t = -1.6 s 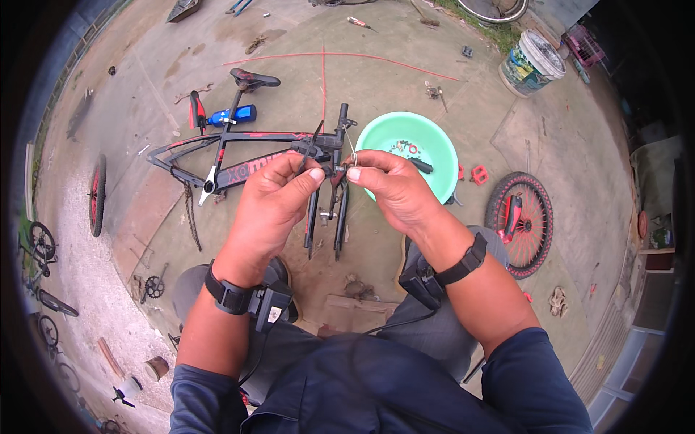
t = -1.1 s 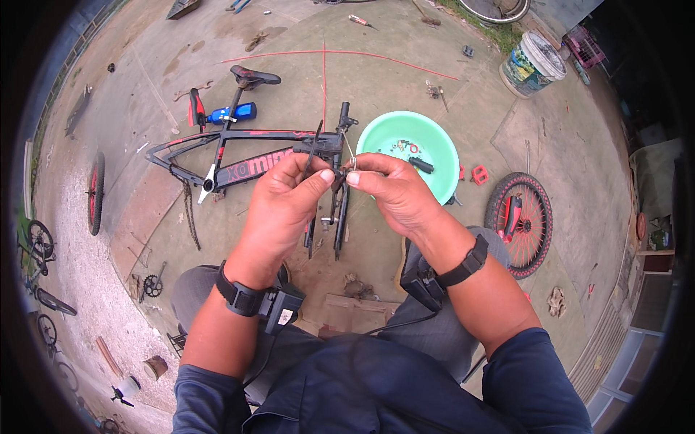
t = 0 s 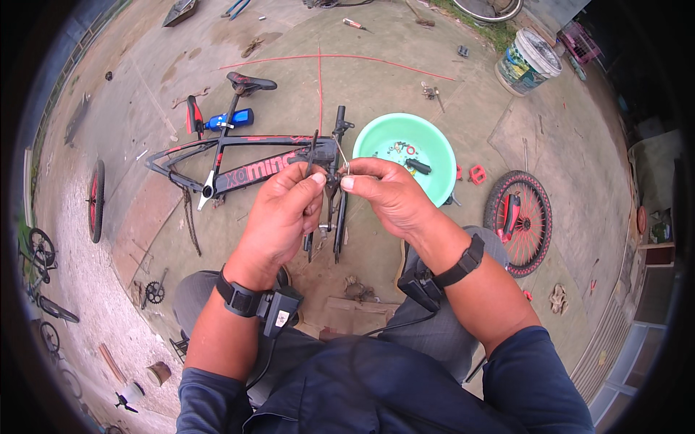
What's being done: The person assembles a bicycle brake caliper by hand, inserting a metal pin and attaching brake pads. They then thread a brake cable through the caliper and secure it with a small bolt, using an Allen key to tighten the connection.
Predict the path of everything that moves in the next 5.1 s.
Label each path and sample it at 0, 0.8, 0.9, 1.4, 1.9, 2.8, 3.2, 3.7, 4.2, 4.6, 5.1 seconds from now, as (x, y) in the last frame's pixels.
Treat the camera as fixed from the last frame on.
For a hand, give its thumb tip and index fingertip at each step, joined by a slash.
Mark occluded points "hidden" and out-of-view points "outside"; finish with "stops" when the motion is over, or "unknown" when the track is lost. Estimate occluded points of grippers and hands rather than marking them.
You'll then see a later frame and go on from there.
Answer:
black C-shaped brake caliper arm with pad: (312, 158) (309, 156) (306, 156) (304, 159) (299, 165) (304, 161) (307, 162) (310, 163) (310, 165) (321, 176) (330, 179)
left hand: (319, 175)/(321, 179) (319, 174)/(324, 178) (320, 174)/(323, 180) (321, 172)/(322, 178) (328, 181)/(320, 176) (333, 187)/(325, 169) (328, 189)/(325, 176) (328, 189)/(328, 171) (304, 181)/(322, 179) (324, 202)/(330, 187) (333, 204)/(334, 186)

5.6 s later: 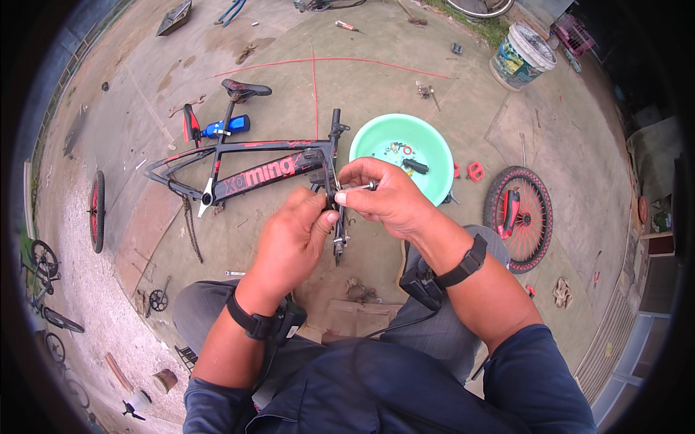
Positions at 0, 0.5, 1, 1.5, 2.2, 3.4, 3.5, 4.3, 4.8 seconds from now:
left hand: (333, 215)/(332, 202) (335, 219)/(334, 212) (337, 221)/(341, 223) (339, 224)/(339, 223) (342, 226)/(341, 218) (342, 216)/(341, 211) (342, 216)/(341, 211) (347, 222)/(343, 206) (329, 207)/(325, 194)
right hand: (340, 196)/(337, 182) (339, 211)/(342, 189) (347, 204)/(344, 191) (344, 205)/(342, 195) (349, 206)/(344, 196) (346, 204)/(345, 190) (345, 206)/(346, 191) (337, 207)/(348, 190) (341, 188)/(349, 184)

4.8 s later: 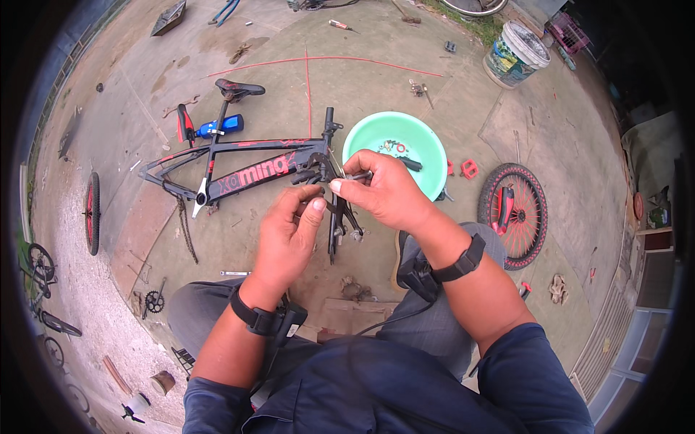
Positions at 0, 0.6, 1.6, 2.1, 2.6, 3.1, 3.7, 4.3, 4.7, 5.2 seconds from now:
black C-shaped brake caliper arm with pad: (326, 190) (333, 185) (332, 190) (332, 191) (329, 195) (327, 224) (335, 203) (330, 216) (334, 244) (339, 248)
black Y-shaped brake caliper arm with pad: (335, 191) (351, 171) (348, 180) (350, 181) (346, 192) (333, 201) (344, 190) (333, 194) (335, 216) (339, 213)
metal pivot bolt with wire spring: (349, 178) (362, 153) (358, 162) (360, 163) (357, 174) (348, 193) (357, 174) (351, 190) (349, 212) (351, 207)
left hand: (322, 204)/(318, 191) (355, 230)/(332, 208) (338, 219)/(320, 196) (317, 207)/(309, 198) (308, 201)/(303, 193) (305, 198)/(300, 164) (342, 237)/(327, 198) (312, 210)/(302, 183) (315, 220)/(316, 186) (315, 211)/(313, 196)
right hand: (333, 185)/(342, 181) (351, 153)/(355, 159) (345, 166)/(352, 168) (348, 168)/(354, 171) (341, 180)/(351, 178) (332, 205)/(342, 198) (340, 180)/(348, 179) (335, 203)/(346, 195) (340, 228)/(342, 214) (343, 221)/(336, 205)

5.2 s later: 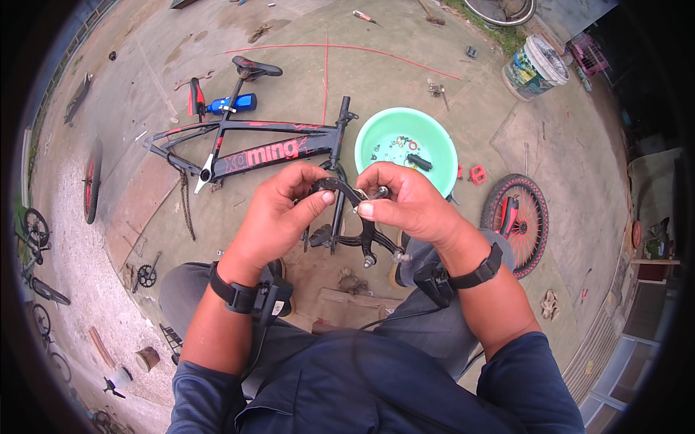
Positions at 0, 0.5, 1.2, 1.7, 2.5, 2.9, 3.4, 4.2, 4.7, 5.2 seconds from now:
black C-shaped brake caliper arm with pad: (352, 239) (374, 240) (379, 238) (374, 237) (362, 232) (359, 232) stops
black Y-shaped brake caliper arm with pad: (356, 202) (365, 201) (369, 196) (364, 196) (358, 195) stops
metal pivot bolt with wire spring: (370, 197) (373, 196) (371, 190) (367, 188) (363, 189) (361, 189) (359, 190) (357, 192) (356, 193) (360, 196)
right hand: (361, 211)/(354, 194) (370, 207)/(348, 191) (374, 193)/(350, 180) (370, 199)/(348, 177) (366, 195)/(341, 178) (363, 198)/(340, 179) (359, 200)/(339, 180) (359, 201)/(338, 182) (357, 201)/(339, 195) (361, 199)/(348, 205)

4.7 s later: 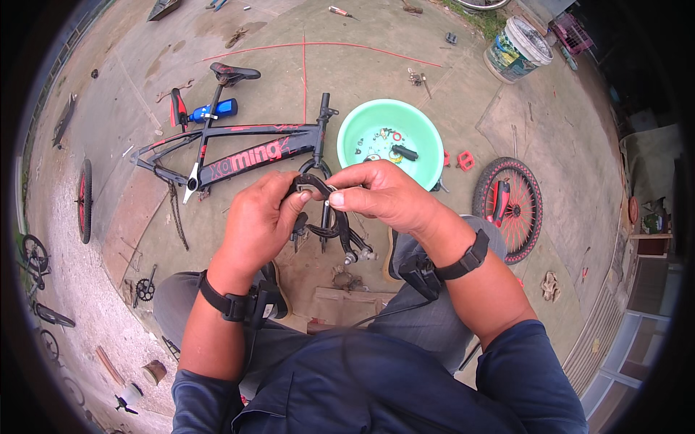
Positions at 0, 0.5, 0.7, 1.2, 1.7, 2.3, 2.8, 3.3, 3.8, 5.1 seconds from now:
black C-shaped brake caliper arm with pad: (331, 231) (334, 232) (334, 233) (334, 233) (334, 230) (329, 201) (338, 195) (335, 162) (320, 169) (330, 235)
black Y-shaped brake caliper arm with pad: (328, 195) (331, 195) (333, 196) (334, 195) (336, 193) (336, 177) (344, 187) (342, 169) (326, 167) (370, 164)
metal pivot bolt with wire spring: (331, 191) (335, 194) (336, 193) (339, 193) (339, 192) (337, 171) (345, 177) (351, 163) (332, 165) (387, 161)
left hand: (303, 194)/(299, 184) (308, 197)/(301, 181) (309, 197)/(301, 180) (309, 200)/(300, 180) (304, 198)/(296, 179) (319, 205)/(303, 176) (340, 210)/(330, 190) (330, 193)/(328, 179) (314, 189)/(315, 176) (335, 246)/(329, 246)
right hand: (331, 199)/(315, 194) (335, 197)/(324, 204) (338, 197)/(325, 204) (340, 195)/(328, 202) (343, 192)/(328, 198) (341, 170)/(333, 173) (344, 166)/(340, 174) (344, 152)/(345, 164) (331, 154)/(329, 164) (393, 151)/(380, 160)

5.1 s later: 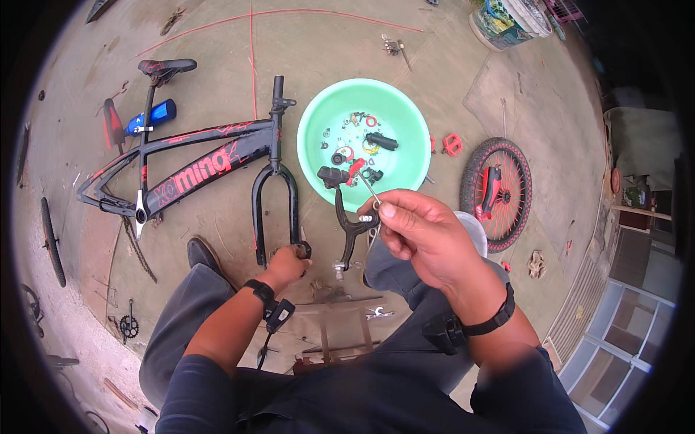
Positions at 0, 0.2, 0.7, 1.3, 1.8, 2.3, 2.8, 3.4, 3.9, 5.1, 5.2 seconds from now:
black Y-shaped brake caliper arm with pad: (347, 222) (354, 209) (362, 221) (365, 234) (361, 233) (356, 237) (300, 235) (226, 242) (215, 224) (201, 283) (201, 283)
metal pivot bolt with wire spring: (372, 216) (380, 217) (377, 213) (370, 223) (365, 222) (361, 224) (370, 221) (347, 240) (323, 220) (306, 282) (306, 284)
left hand: (310, 262)/(303, 262) (306, 268)/(299, 266) (316, 206)/(310, 185) (367, 243)/(370, 220) (363, 242)/(363, 223) (360, 244)/(355, 224) (297, 226)/(292, 212) (224, 236)/(220, 231) (234, 236)/(233, 230) (289, 299)/(290, 280) (293, 303)/(293, 284)
right hand: (382, 204)/(360, 210) (390, 202)/(369, 211) (388, 206)/(366, 206) (378, 215)/(363, 219) (371, 219)/(359, 218) (364, 222)/(357, 221) (374, 210)/(363, 213) (352, 228)/(340, 235) (324, 205)/(314, 219) (313, 272)/(305, 275) (312, 271)/(304, 275)

